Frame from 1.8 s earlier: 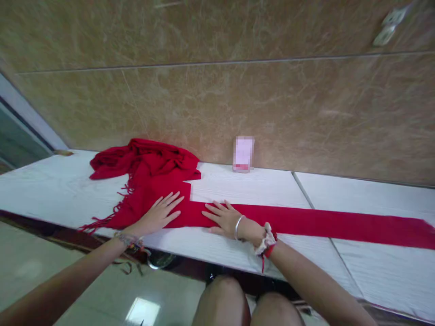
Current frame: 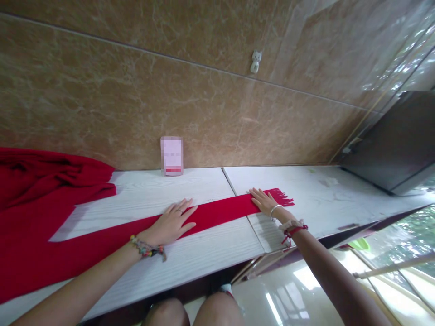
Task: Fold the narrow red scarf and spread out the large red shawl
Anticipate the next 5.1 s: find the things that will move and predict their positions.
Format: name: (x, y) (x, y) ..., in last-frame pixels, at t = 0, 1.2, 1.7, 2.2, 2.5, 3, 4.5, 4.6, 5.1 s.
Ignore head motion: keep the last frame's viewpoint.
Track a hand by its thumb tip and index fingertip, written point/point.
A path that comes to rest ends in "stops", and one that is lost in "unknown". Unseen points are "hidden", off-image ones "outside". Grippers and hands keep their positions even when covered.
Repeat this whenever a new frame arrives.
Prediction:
narrow red fringed scarf: (133, 237) (174, 223) (171, 224) (167, 224) (166, 224) (162, 224) (144, 225) (145, 228) (154, 228)
left hand: (192, 222)/(196, 207) (240, 200)/(240, 201) (242, 197)/(241, 200) (243, 194)/(244, 193) (242, 189)/(247, 190) (241, 184)/(241, 185) (230, 169)/(236, 169) (229, 189)/(228, 191) (239, 214)/(234, 202)
right hand: (253, 200)/(247, 194) (251, 212)/(246, 210) (253, 208)/(245, 207) (253, 208)/(242, 203) (256, 206)/(244, 204) (257, 201)/(247, 199) (243, 168)/(241, 164) (243, 178)/(242, 176) (252, 202)/(250, 197)

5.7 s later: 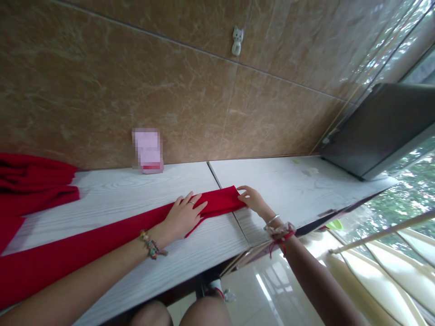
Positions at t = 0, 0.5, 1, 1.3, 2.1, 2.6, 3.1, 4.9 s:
narrow red fringed scarf: (122, 235) (121, 241) (118, 242) (120, 238) (121, 235) (109, 232) (99, 235) (117, 233)
left hand: (198, 213)/(206, 204) (202, 217)/(207, 209) (205, 233)/(211, 217) (205, 228)/(212, 214) (190, 228)/(197, 215) (181, 220)/(188, 208) (171, 216)/(176, 202) outside
right hand: (239, 197)/(236, 191) (233, 211)/(224, 209) (234, 221)/(225, 215) (241, 210)/(227, 207) (213, 191)/(210, 184) (219, 184)/(218, 178) (212, 191)/(207, 184) (172, 214)/(165, 200)

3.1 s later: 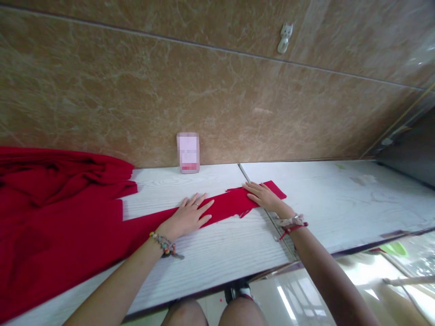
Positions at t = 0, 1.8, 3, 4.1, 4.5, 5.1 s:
narrow red fringed scarf: (153, 225) (168, 226) (187, 224) (196, 225) (198, 225) (194, 226)
left hand: (210, 216)/(213, 202) (27, 251)/(13, 222) outside/(31, 247) (25, 266)/(50, 242) outside (65, 239)/(82, 228)
right hand: (247, 194)/(241, 186) (211, 214)/(203, 199) (242, 210)/(233, 196) (234, 221)/(222, 209) (238, 218)/(227, 206) (223, 227)/(212, 221)

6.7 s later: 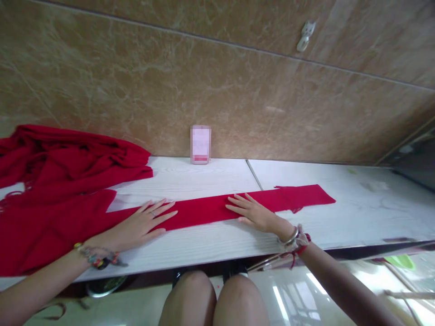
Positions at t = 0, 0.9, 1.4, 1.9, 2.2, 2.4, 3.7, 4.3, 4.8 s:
narrow red fringed scarf: (190, 213) (179, 210) (181, 211) (183, 208) (180, 209) (182, 209) (178, 207) (187, 212) (201, 202)
left hand: (165, 229)/(176, 214) (232, 215)/(233, 199) (232, 215)/(234, 200) (232, 215)/(233, 198) (231, 217)/(231, 198) (231, 217)/(230, 198) (221, 218)/(223, 201) (230, 198)/(224, 197) (268, 167)/(263, 167)
right hand: (236, 219)/(226, 206) (263, 204)/(255, 197) (309, 194)/(300, 189) (244, 206)/(240, 190) (264, 204)/(260, 191) (283, 201)/(276, 192) (247, 214)/(239, 208) (243, 212)/(236, 206) (276, 187)/(260, 175)

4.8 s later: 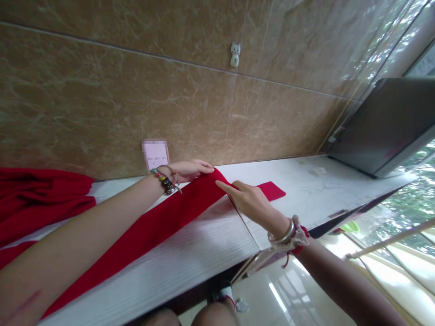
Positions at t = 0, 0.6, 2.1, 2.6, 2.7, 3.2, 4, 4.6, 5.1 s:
narrow red fringed scarf: (150, 228) (195, 233) (178, 221) (175, 219) (169, 217) (127, 215) (139, 229) (142, 227) (142, 226)
left hand: (220, 174)/(217, 175) (265, 173)/(256, 169) (249, 199)/(257, 195) (228, 208)/(242, 203) (214, 209)/(229, 204) (149, 218)/(172, 208) (231, 210)/(228, 192) (222, 208)/(223, 193) (214, 204)/(222, 193)
right hand: (232, 193)/(216, 183) (281, 168)/(271, 166) (293, 184)/(283, 179) (287, 194)/(279, 180) (280, 196)/(272, 181) (247, 200)/(239, 190) (241, 189)/(239, 176) (240, 187)/(236, 175) (235, 179)/(231, 169)

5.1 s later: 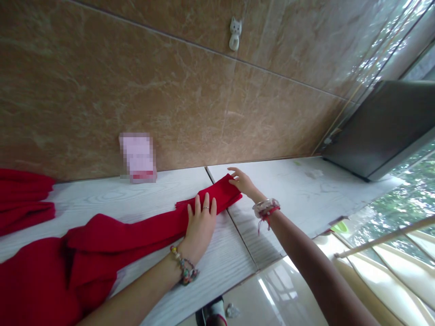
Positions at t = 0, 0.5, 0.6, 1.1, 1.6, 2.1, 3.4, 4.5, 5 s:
narrow red fringed scarf: (112, 243) (113, 241) (113, 242) (114, 241) (115, 241) (120, 239) stops
left hand: (205, 212)/(214, 199) (203, 213)/(212, 200) (201, 211)/(211, 198) (204, 213)/(214, 201) (203, 217)/(217, 204) (214, 218)/(212, 198) (220, 223)/(218, 204) unknown
right hand: (230, 182)/(226, 170) (230, 182)/(227, 175) (231, 181)/(227, 173) (230, 180)/(222, 175) (229, 183)/(222, 179) (239, 189)/(231, 182) (242, 192)/(236, 186) (227, 191)/(222, 184) (231, 194)/(227, 188)

